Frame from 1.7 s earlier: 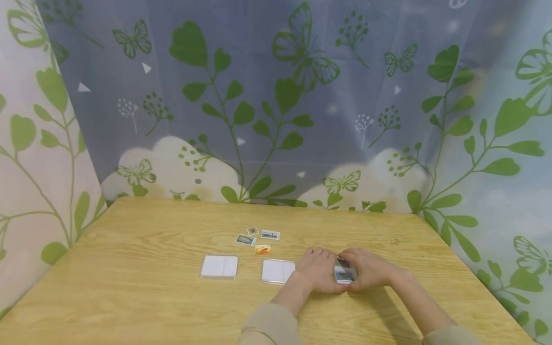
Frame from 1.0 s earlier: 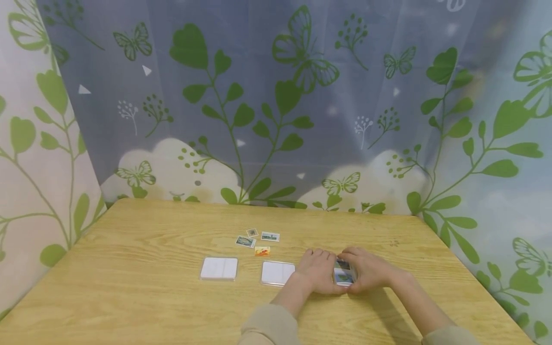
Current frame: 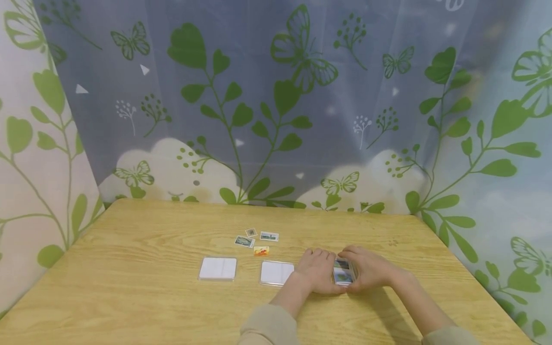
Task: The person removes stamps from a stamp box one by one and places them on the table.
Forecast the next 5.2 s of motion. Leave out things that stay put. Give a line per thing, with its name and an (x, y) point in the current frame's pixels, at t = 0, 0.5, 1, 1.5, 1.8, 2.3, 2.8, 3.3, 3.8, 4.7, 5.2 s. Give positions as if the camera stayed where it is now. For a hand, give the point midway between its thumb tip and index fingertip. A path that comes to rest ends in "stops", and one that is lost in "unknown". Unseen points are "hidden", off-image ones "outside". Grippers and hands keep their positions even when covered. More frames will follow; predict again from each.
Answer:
clear plastic box lid: (344, 271) (352, 269) (366, 266) (377, 266) (381, 268) (385, 268) (386, 269) (386, 269) (385, 270) (385, 270) hidden
right hand: (339, 266) (347, 263) (357, 257) (366, 259) (373, 262) (378, 263) (378, 264) (375, 264) (369, 249) (348, 249) (344, 257)

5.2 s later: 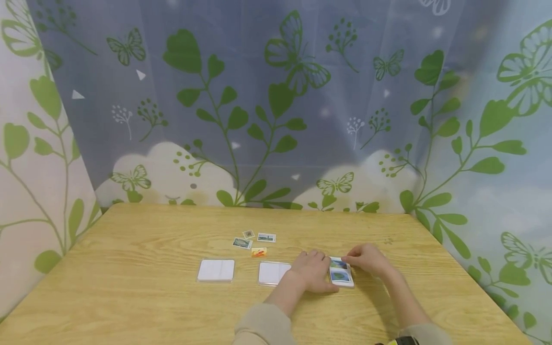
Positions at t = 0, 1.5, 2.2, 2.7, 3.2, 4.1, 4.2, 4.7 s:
blue-green landscape stamp: (338, 264) (338, 264) (338, 263) (339, 263) (341, 263) (336, 247) (336, 247) (331, 246)
right hand: (341, 256) (342, 261) (343, 261) (344, 259) (348, 258) (342, 244) stops

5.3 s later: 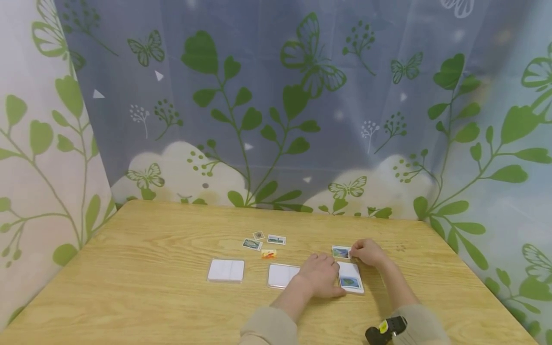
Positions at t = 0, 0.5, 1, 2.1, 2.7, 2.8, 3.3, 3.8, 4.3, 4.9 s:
right hand: (348, 250) (347, 250) (347, 251) (352, 245) (357, 250) (357, 252) (357, 263) (356, 274) stops

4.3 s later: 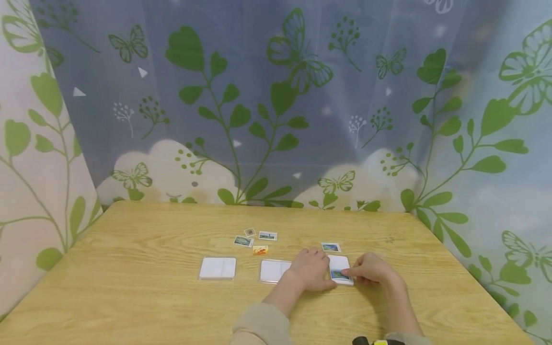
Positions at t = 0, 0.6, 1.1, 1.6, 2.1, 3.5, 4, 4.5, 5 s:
blue-green landscape stamp: (341, 274) (341, 274) (342, 274) (344, 275) (346, 273) (357, 241) (354, 244) (352, 247) (351, 248)
right hand: (345, 269) (345, 269) (345, 268) (348, 267) (352, 263) (362, 238) (360, 240) stops

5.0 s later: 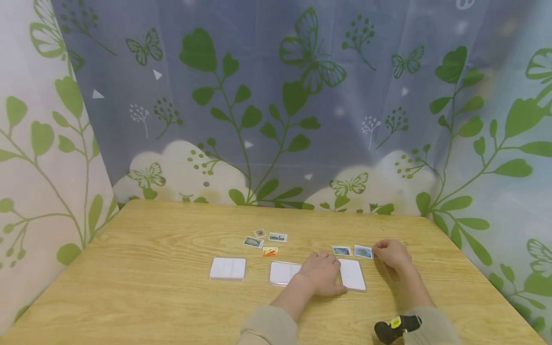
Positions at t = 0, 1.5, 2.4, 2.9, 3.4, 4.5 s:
clear plastic box lid: (400, 273) (400, 273) (400, 273) (400, 273) (398, 272) (387, 270)
right hand: (369, 246) (373, 242) (382, 241) (382, 248) (382, 255) (374, 253)

